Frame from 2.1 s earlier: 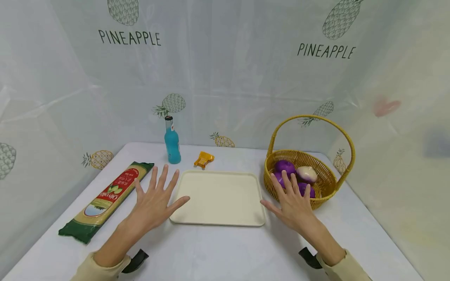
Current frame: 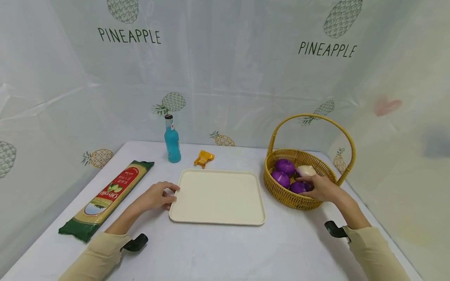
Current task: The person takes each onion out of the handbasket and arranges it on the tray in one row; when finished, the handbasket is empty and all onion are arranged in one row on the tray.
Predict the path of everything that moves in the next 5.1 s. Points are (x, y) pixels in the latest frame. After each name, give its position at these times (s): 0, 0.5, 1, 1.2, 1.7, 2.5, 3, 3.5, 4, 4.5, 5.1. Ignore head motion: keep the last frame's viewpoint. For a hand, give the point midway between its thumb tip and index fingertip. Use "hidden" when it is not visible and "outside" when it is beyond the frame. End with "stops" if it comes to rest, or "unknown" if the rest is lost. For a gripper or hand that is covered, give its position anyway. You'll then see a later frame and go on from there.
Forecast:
purple onion: (299, 187) (299, 187) (301, 180) (300, 177) (271, 170) (211, 176) (190, 174) stops
right hand: (301, 191) (301, 189) (302, 181) (300, 180) (272, 172) (208, 178) (188, 175) (184, 172) (204, 164) (262, 168) (284, 178)

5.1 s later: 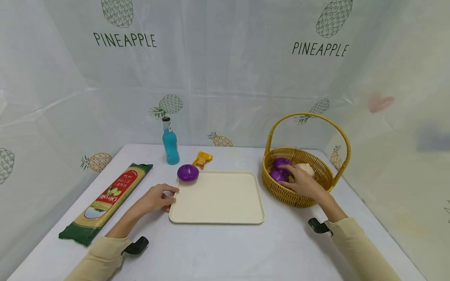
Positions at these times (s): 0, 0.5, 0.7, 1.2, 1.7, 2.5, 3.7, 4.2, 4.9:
purple onion: (279, 177) (278, 177) (279, 177) (279, 178) (280, 175) (278, 164) (229, 170) (215, 175) (210, 173)
right hand: (281, 176) (280, 178) (281, 179) (280, 179) (282, 177) (278, 166) (228, 173) (214, 178) (208, 175)

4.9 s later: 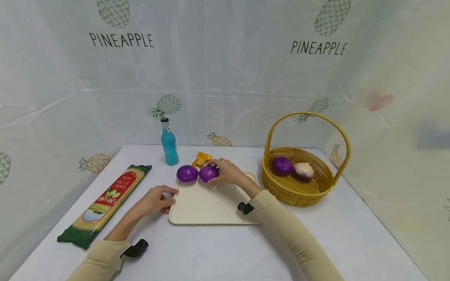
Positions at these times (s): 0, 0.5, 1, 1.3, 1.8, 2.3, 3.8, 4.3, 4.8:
white and purple onion: (304, 171) (304, 171) (304, 171) (304, 171) (304, 171) (305, 169) (303, 170) (303, 169) (294, 164)
right hand: (207, 176) (206, 175) (217, 171) (246, 163) (295, 164) (302, 167) (302, 172) (302, 170) (294, 165)

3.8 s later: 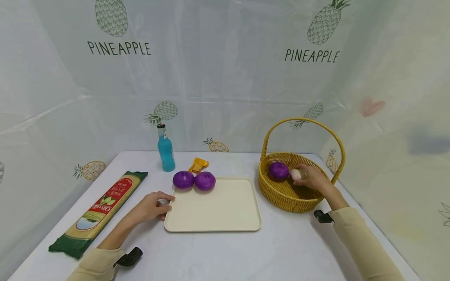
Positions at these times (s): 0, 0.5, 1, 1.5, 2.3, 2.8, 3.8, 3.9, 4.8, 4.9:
white and purple onion: (298, 175) (298, 173) (289, 168) (276, 167) (247, 169) (232, 175) (224, 181) stops
right hand: (297, 177) (297, 174) (289, 170) (276, 168) (245, 172) (231, 178) (222, 184) (222, 183) (264, 163) (270, 161)

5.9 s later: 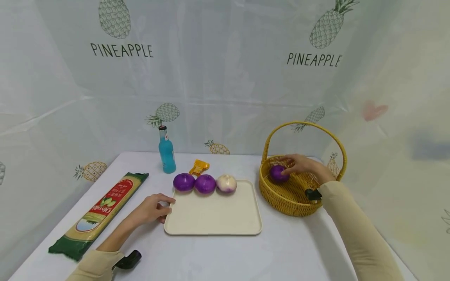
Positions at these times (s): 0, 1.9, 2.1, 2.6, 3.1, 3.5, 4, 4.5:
purple onion: (279, 174) hidden (279, 173) (277, 167) (266, 169) (254, 172) (248, 177) (247, 180)

